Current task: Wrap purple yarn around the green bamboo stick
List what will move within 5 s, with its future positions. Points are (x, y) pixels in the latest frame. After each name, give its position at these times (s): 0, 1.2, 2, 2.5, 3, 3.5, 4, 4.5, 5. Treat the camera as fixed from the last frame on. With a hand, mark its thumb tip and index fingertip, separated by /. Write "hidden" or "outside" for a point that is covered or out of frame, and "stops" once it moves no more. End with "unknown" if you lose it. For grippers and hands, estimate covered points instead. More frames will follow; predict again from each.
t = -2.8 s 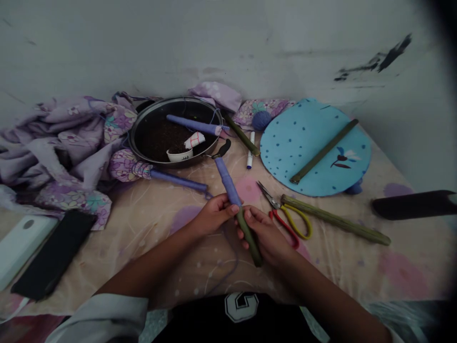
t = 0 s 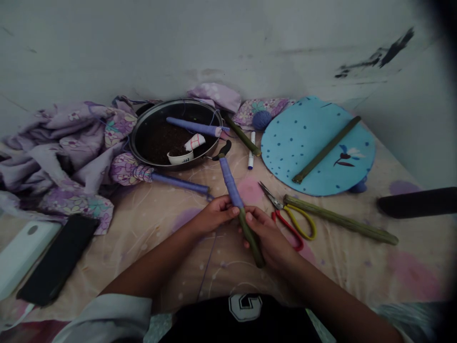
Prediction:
green bamboo stick half wrapped in purple yarn: (241, 210) (243, 216) (243, 213) (243, 214) (245, 215) stops
left hand: (242, 211)/(244, 210) (245, 219)/(250, 215) (242, 212)/(247, 211) (241, 215)/(244, 211) (245, 218)/(247, 215) (245, 213)/(245, 212) (247, 218)/(248, 216) (246, 215)/(247, 215) (246, 218)/(251, 218)

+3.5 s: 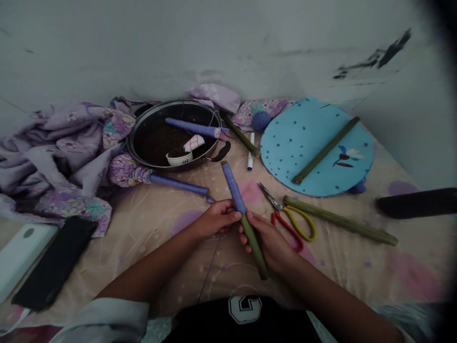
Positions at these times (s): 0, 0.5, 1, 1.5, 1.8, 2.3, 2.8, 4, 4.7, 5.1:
left hand: (245, 215)/(245, 214) (247, 219)/(248, 218) (246, 217)/(247, 217) (246, 220)/(251, 220) (247, 223)/(252, 219) (248, 224)/(247, 221) (250, 221)/(244, 217) (246, 220)/(251, 211) (248, 221)/(247, 218) (249, 223)/(247, 217)
right hand: (245, 213)/(241, 219) (246, 216)/(242, 224) (246, 214)/(242, 223) (248, 222)/(243, 220) (250, 219)/(244, 224) (252, 221)/(246, 232) (247, 224)/(243, 224) (251, 221)/(247, 218) (249, 222)/(242, 222) (248, 223)/(245, 228)

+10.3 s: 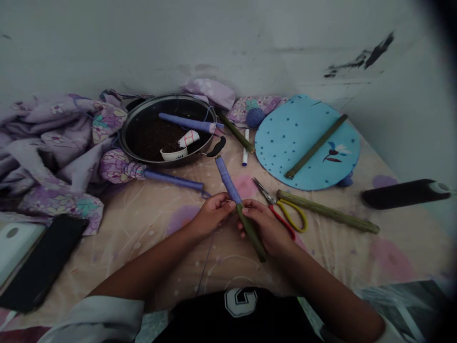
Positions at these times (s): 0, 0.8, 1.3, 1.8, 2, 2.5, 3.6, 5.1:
left hand: (238, 203)/(236, 205) (242, 213)/(242, 210) (241, 212)/(238, 208) (241, 216)/(243, 211) (241, 212)/(239, 209) (240, 215)/(240, 209) (241, 215)/(242, 208) (237, 209)/(238, 205)
right hand: (241, 212)/(240, 209) (244, 212)/(241, 218) (239, 211)/(237, 215) (242, 215)/(238, 219) (240, 212)/(237, 218) (244, 211)/(241, 224) (244, 213)/(239, 215) (241, 206)/(238, 210)

